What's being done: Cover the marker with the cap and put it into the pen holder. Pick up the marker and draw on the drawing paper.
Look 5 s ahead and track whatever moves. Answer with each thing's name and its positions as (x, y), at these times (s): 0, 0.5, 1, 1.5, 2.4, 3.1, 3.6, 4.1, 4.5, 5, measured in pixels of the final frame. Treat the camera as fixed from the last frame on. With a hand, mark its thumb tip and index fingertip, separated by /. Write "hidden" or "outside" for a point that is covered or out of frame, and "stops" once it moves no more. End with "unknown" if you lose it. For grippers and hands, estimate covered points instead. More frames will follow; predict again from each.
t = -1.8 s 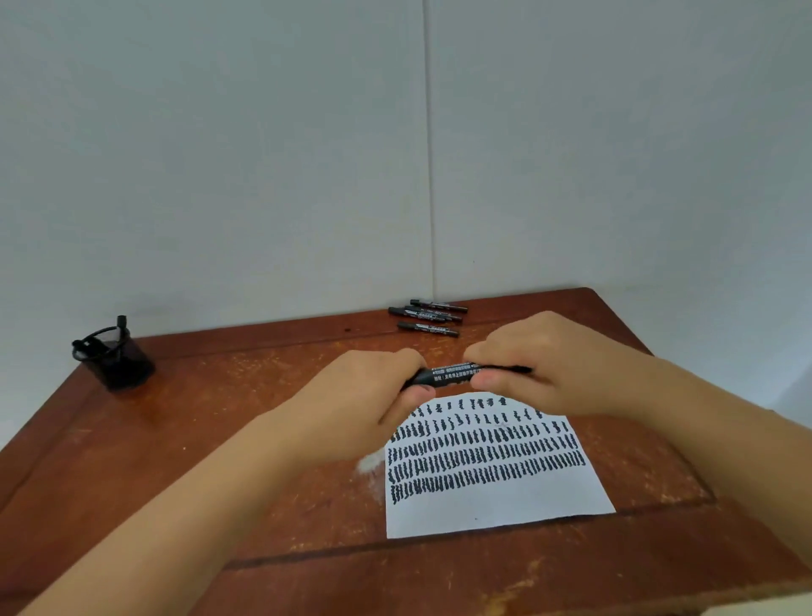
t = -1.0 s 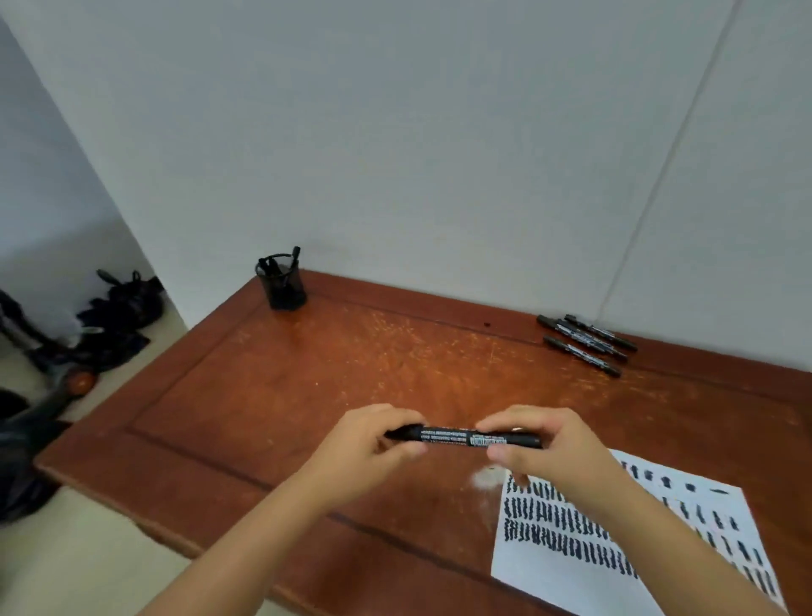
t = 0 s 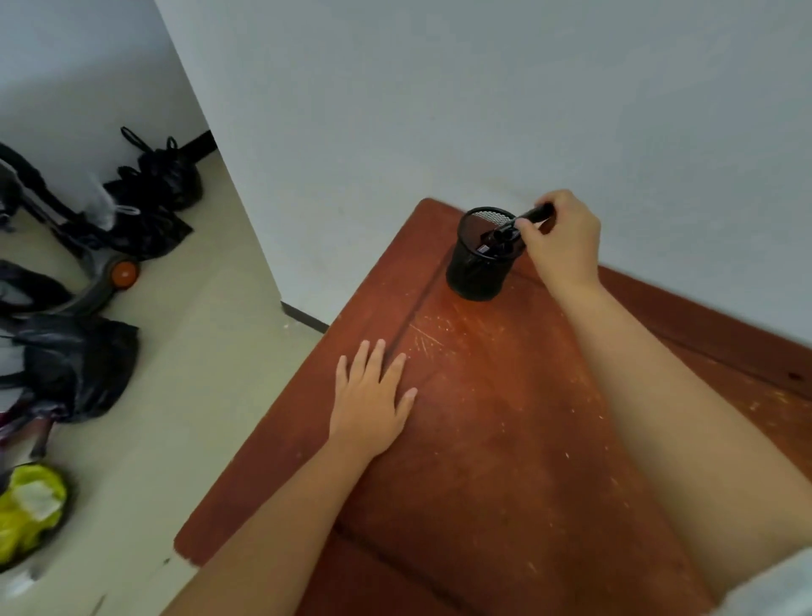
black marker: (518, 225) (514, 222) (507, 228) (508, 239) hidden hidden hidden hidden hidden hidden
left hand: (412, 381)/(401, 343) (413, 379)/(401, 341) (412, 380)/(397, 346) (415, 383)/(401, 352) outside/(759, 546) outside outside outside outside outside
right hand: (523, 219)/(533, 208) (529, 211)/(535, 201) (519, 212)/(527, 195) (539, 265)/(531, 226) outside outside outside outside outside outside

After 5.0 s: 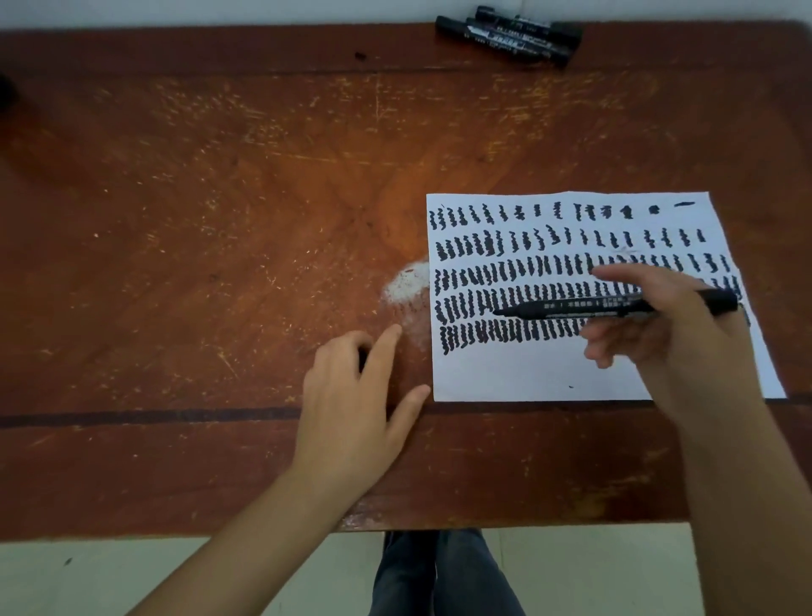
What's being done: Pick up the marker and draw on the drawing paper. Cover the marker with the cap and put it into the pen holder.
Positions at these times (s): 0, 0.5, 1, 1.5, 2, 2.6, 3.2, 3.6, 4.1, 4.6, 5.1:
black marker: (612, 306) (493, 343) (511, 360) (503, 360) (511, 360) (516, 363) (540, 359) (520, 322) hidden hidden hidden
black marker cap: (363, 357) hidden hidden hidden hidden hidden hidden (383, 349) hidden hidden hidden
left hand: (424, 377)/(388, 328) (434, 393)/(421, 357) (435, 388)/(425, 350) (435, 387)/(423, 349) (435, 388)/(423, 350) (434, 390)/(422, 354) (406, 381)/(377, 333) (389, 345)/(379, 322) unknown
right hand: (628, 271)/(593, 279) (449, 325)/(443, 294) (453, 334)/(459, 345) (447, 335)/(453, 343) (449, 338)/(459, 354) (455, 346)/(461, 360) (469, 337)/(469, 347) (464, 319)/(452, 284) unknown

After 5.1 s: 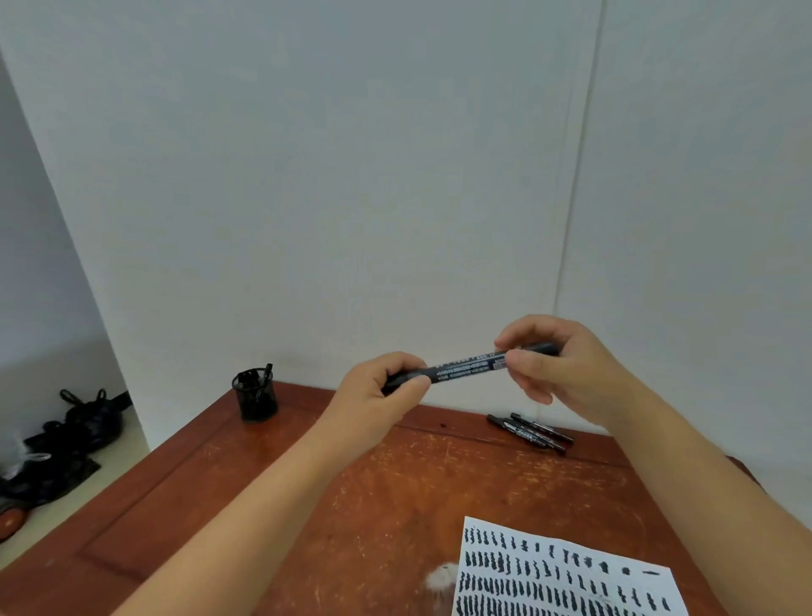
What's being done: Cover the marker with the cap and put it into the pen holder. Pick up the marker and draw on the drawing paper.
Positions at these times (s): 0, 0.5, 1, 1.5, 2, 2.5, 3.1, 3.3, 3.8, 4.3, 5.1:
black marker: (467, 367) (455, 417) (468, 484) (452, 499) (336, 452) (263, 354) (253, 373) (253, 378) hidden hidden hidden
black marker: (519, 432) (519, 432) (519, 432) (519, 432) (519, 432) (519, 432) (519, 432) (519, 432) (519, 432) (516, 432) (521, 476)
black marker cap: (400, 380) (398, 423) (417, 483) (416, 498) (306, 469) (247, 355) hidden hidden hidden hidden hidden
black marker cap: hidden hidden hidden hidden hidden hidden hidden hidden hidden (493, 419) (491, 457)
left hand: (424, 376)/(436, 381) (434, 426)/(435, 438) (435, 496)/(424, 502) (437, 504)/(423, 501) (273, 476)/(278, 461) (208, 453)/(208, 437) (212, 454)/(213, 438) (213, 448)/(214, 439) (297, 464)/(299, 465) (474, 481)/(467, 469) (505, 497)/(492, 470)
right hand: (497, 368)/(494, 359) (478, 406)/(479, 407) (481, 494)/(478, 488) (456, 505)/(452, 506) (343, 446)/(341, 441) (272, 357)/(272, 351) (259, 364)/(263, 357) (260, 376)/(261, 361) (401, 438)/(415, 433) (531, 446)/(539, 431) (543, 478)/(538, 479)

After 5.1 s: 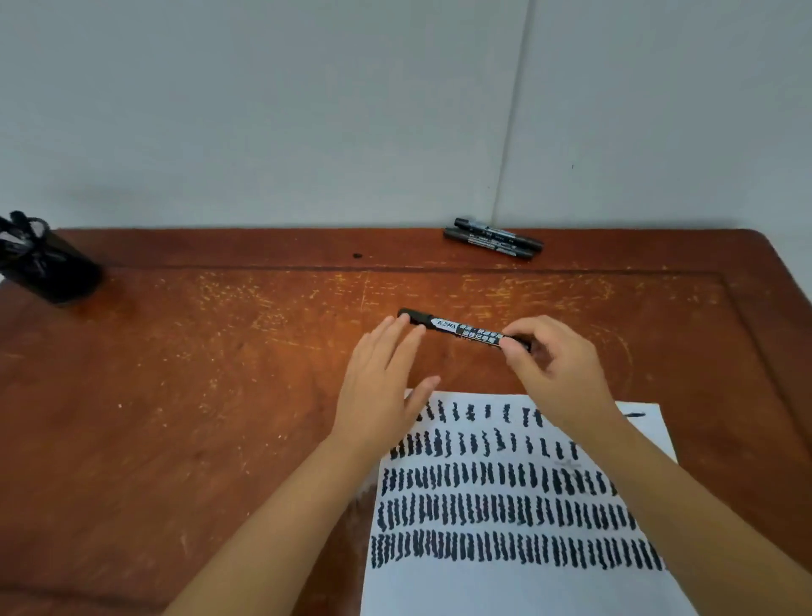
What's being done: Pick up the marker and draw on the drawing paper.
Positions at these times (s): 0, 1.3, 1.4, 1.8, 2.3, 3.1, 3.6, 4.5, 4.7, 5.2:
black marker: (464, 330) outside outside outside outside outside outside outside outside outside
black marker cap: (414, 316) hidden hidden hidden hidden (634, 610) stops
left hand: (439, 369)/(420, 325) outside outside outside outside/(467, 592) outside/(653, 586) outside/(657, 585) stops
right hand: (498, 338)/(491, 338) outside outside outside outside outside/(753, 588) (756, 613)/(733, 602) (750, 614)/(736, 615) (748, 613)/(734, 615) outside

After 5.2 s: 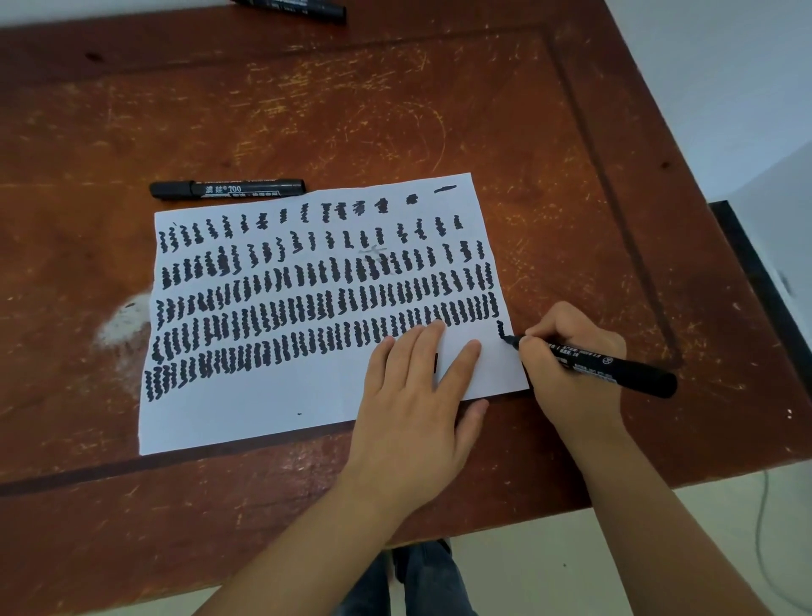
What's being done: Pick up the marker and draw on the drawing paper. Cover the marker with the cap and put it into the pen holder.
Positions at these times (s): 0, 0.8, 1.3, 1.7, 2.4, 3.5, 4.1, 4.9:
black marker: (590, 363) (609, 301) hidden hidden hidden hidden outside outside
black marker cap: (435, 362) (403, 306) hidden hidden hidden hidden outside hidden
left hand: (476, 389)/(461, 338) (409, 305)/(404, 237) unknown
right hand: (530, 335)/(526, 352) (522, 270)/(512, 257) unknown

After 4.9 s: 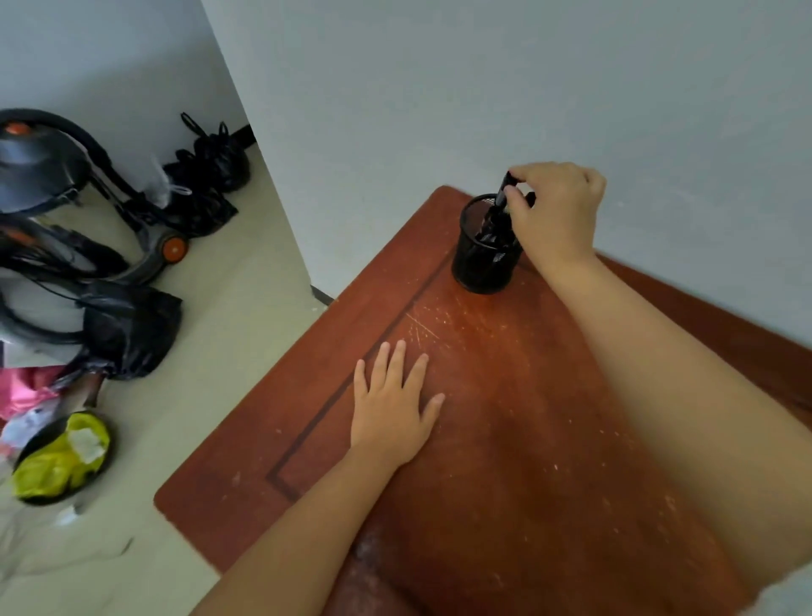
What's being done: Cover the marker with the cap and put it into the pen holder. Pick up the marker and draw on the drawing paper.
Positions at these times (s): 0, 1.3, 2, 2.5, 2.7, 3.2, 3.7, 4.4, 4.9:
black marker: (500, 203) (491, 221) hidden hidden hidden hidden hidden hidden hidden
left hand: (445, 386)/(423, 343) (438, 386)/(422, 342) (641, 448)/(625, 394) outside outside outside outside outside outside
right hand: (515, 178)/(513, 169) (484, 222)/(489, 220) outside outside outside outside outside unknown

